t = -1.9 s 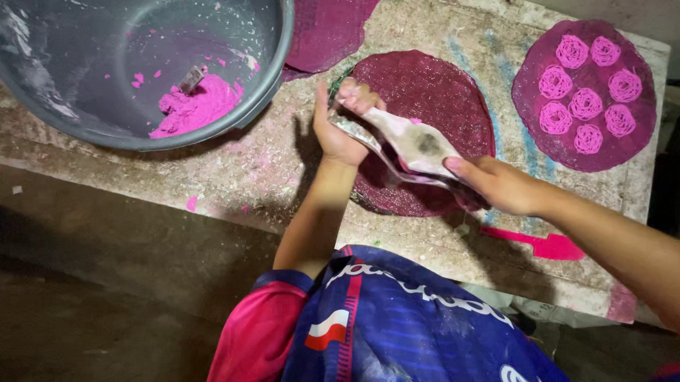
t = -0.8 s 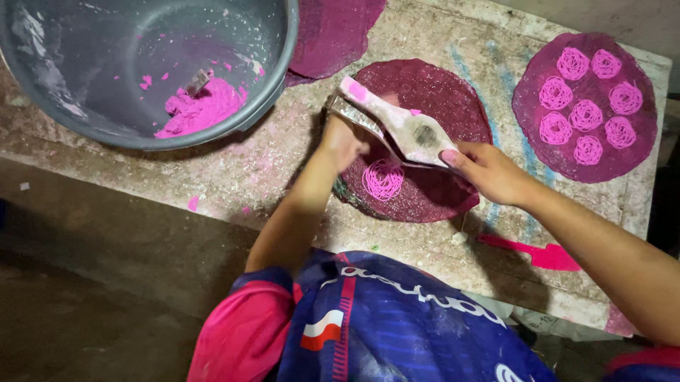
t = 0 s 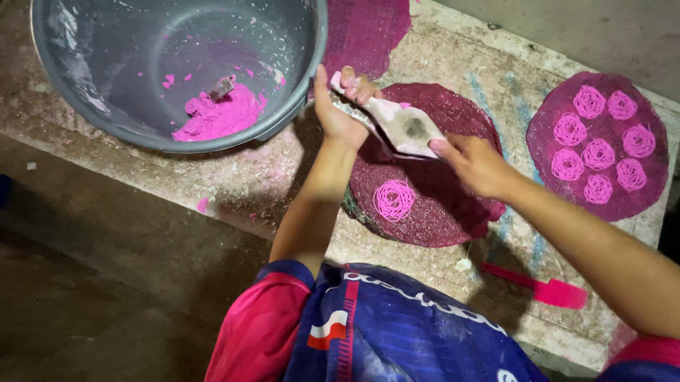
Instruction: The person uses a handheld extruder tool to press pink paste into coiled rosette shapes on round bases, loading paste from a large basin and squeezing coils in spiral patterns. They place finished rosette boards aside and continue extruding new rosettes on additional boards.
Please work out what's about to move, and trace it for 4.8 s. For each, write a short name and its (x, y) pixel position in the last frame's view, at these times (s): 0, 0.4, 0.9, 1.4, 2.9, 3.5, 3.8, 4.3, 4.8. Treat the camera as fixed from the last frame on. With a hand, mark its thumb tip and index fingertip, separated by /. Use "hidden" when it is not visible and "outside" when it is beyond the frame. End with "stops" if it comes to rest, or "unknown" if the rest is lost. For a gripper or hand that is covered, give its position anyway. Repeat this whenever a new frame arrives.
wooden hand-press extruder: (404, 129) (402, 119) (407, 111) (430, 91) (111, 37) (85, 42) (92, 33) (178, 68) outside
paste-covered metal knife: (221, 89) (221, 89) (221, 89) (221, 89) hidden (192, 127) (165, 75) (62, 42) (124, 47)
left hand: (318, 68)/(342, 90) (319, 69)/(340, 89) (329, 66)/(351, 78) (369, 118)/(369, 115) (131, 73)/(132, 63) (114, 57)/(80, 20) (114, 52)/outside (174, 87)/(177, 66) (120, 2)/outside
right hand: (436, 147)/(437, 153) (431, 134)/(446, 148) (438, 127)/(453, 139) (451, 121)/(454, 128) (246, 94)/(243, 80) (231, 156)/(229, 140) (237, 95)/(239, 94) (186, 87)/(161, 59) (206, 84)/(195, 55)

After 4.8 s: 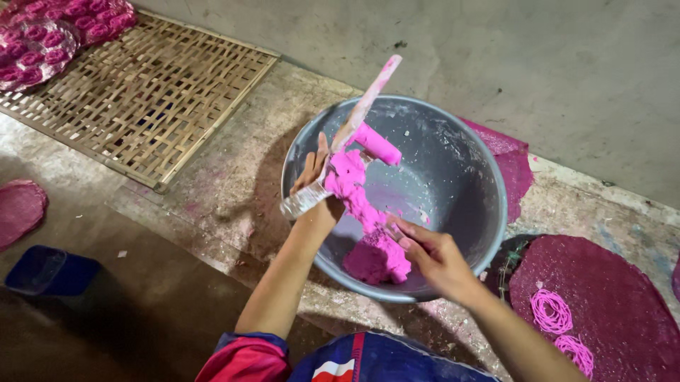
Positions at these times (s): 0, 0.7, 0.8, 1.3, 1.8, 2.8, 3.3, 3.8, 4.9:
wooden hand-press extruder: (342, 159) (383, 197) (378, 202) (372, 202) (369, 201) (342, 167) (333, 152) (454, 243) outside
paste-covered metal knife: (380, 223) (411, 203) hidden hidden hidden (376, 207) (384, 213) hidden (410, 247)
left hand: (352, 179)/(335, 140) (374, 209)/(371, 164) (380, 224)/(381, 180) (378, 227)/(384, 192) (373, 216)/(379, 179) (354, 184)/(339, 155) (339, 172)/(325, 140) (411, 287)/(422, 269) outside
right hand: (407, 240)/(398, 216) (421, 215)/(421, 213) (413, 227)/(412, 219) (412, 231)/(408, 222) (407, 233)/(403, 218) (397, 226)/(388, 198) (407, 233)/(399, 214) (515, 239)/(489, 180) outside

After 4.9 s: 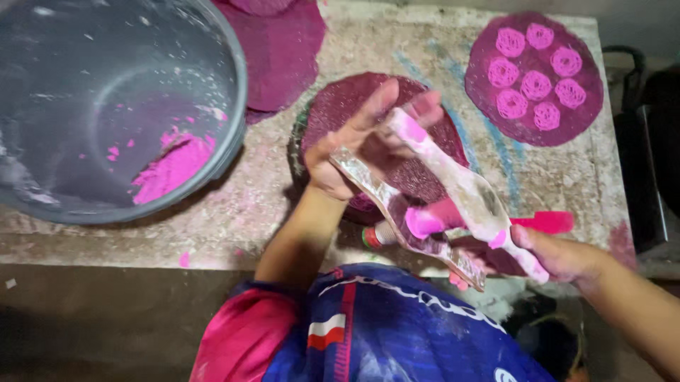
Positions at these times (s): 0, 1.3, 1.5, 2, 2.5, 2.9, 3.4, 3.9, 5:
wooden hand-press extruder: (452, 210) (455, 167) (459, 156) (463, 152) (443, 162) (412, 130) (412, 123) (420, 113) (468, 123)
left hand: (326, 145)/(389, 84) (373, 100)/(385, 100) (379, 88)/(397, 85) (396, 141)/(409, 146) (342, 95)/(390, 77) (320, 71)/(341, 80) (323, 71)/(341, 77) (363, 91)/(388, 105) (385, 67)/(402, 79)
right hand: (523, 228)/(464, 232) (498, 186)/(484, 221) (501, 177)/(493, 205) (500, 174)/(479, 184) (488, 170)/(461, 193) (452, 139)/(448, 170) (450, 133)/(454, 167) (454, 125)/(448, 144) (501, 135)/(506, 167)

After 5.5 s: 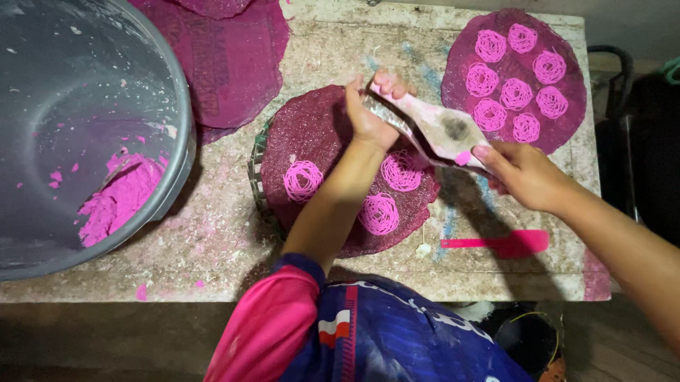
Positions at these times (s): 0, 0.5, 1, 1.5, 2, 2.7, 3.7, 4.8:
wooden hand-press extruder: (442, 133) (447, 120) (424, 114) (409, 94) (410, 83) (425, 78) (88, 208) outside
paste-covered metal knife: (113, 178) (113, 178) (113, 178) (113, 178) (113, 178) (113, 178) (113, 178) (131, 168)
left hand: (356, 70)/(376, 84) (394, 115)/(409, 122) (327, 39)/(362, 54) (324, 43)/(344, 58) (325, 33)/(351, 43) (367, 127)/(360, 97) outside/(52, 217) (9, 236)/(18, 223)
right hand: (480, 151)/(486, 174) (483, 146)/(481, 163) (466, 126)/(458, 160) (444, 109)/(454, 130) (446, 100)/(458, 116) (446, 129)/(444, 113) (178, 199)/(163, 186) (167, 168)/(169, 164)

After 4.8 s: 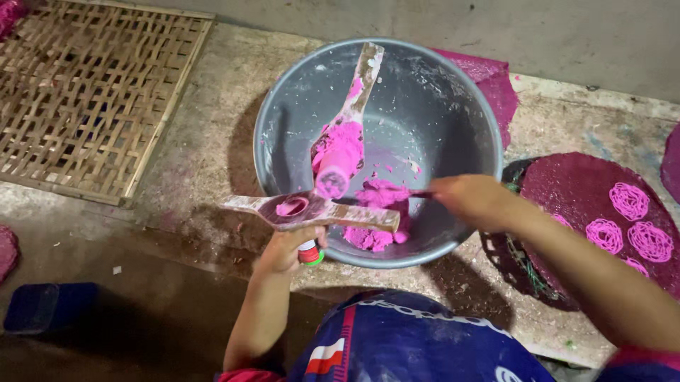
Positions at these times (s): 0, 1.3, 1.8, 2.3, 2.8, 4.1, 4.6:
wooden hand-press extruder: (319, 189) (351, 172) (361, 160) (355, 147) (378, 182) (363, 176) (400, 188)
paste-covered metal knife: (414, 194) (448, 149) (436, 129) (417, 139) (424, 199) (383, 199) (379, 204)
left hand: (320, 230)/(323, 221) (353, 210)/(343, 173) (385, 190)/(332, 126) (371, 185)/(352, 143) (381, 193)/(366, 145) (363, 185)/(353, 142) (363, 244)/(372, 225)
right hand: (444, 200)/(436, 196) (486, 165)/(465, 148) (465, 156)/(459, 125) (475, 163)/(446, 134) (457, 209)/(441, 203) (438, 238)/(418, 195) (515, 230)/(498, 152)

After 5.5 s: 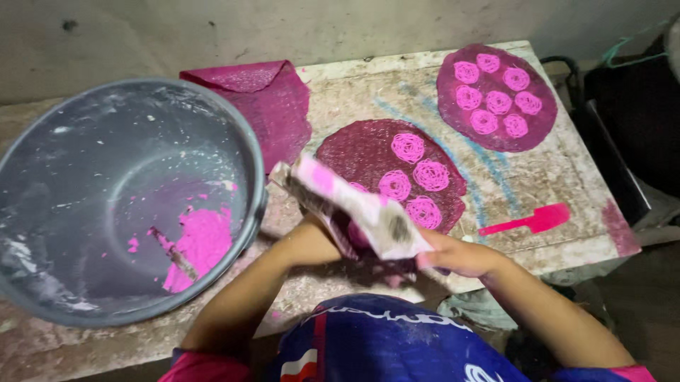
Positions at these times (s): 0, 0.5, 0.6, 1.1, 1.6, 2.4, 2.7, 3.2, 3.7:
wooden hand-press extruder: (370, 223) (473, 177) (462, 179) (401, 207) (385, 175) (390, 158) (400, 155) (388, 154) (374, 131)
left hand: (367, 248)/(373, 220) (318, 168)/(316, 156) (314, 198)/(309, 181) (316, 135)/(352, 128) (307, 118)/(325, 128) (318, 112)/(343, 113) (349, 153)/(368, 168) (303, 105)/(331, 103) (291, 94)/(312, 107)
right hand: (416, 267)/(390, 219) (485, 235)/(453, 217) (472, 235)/(449, 219) (441, 216)/(419, 249) (418, 185)/(425, 213) (420, 167)/(428, 189) (427, 169)/(432, 185) (423, 159)/(420, 188) (401, 138)/(410, 156)

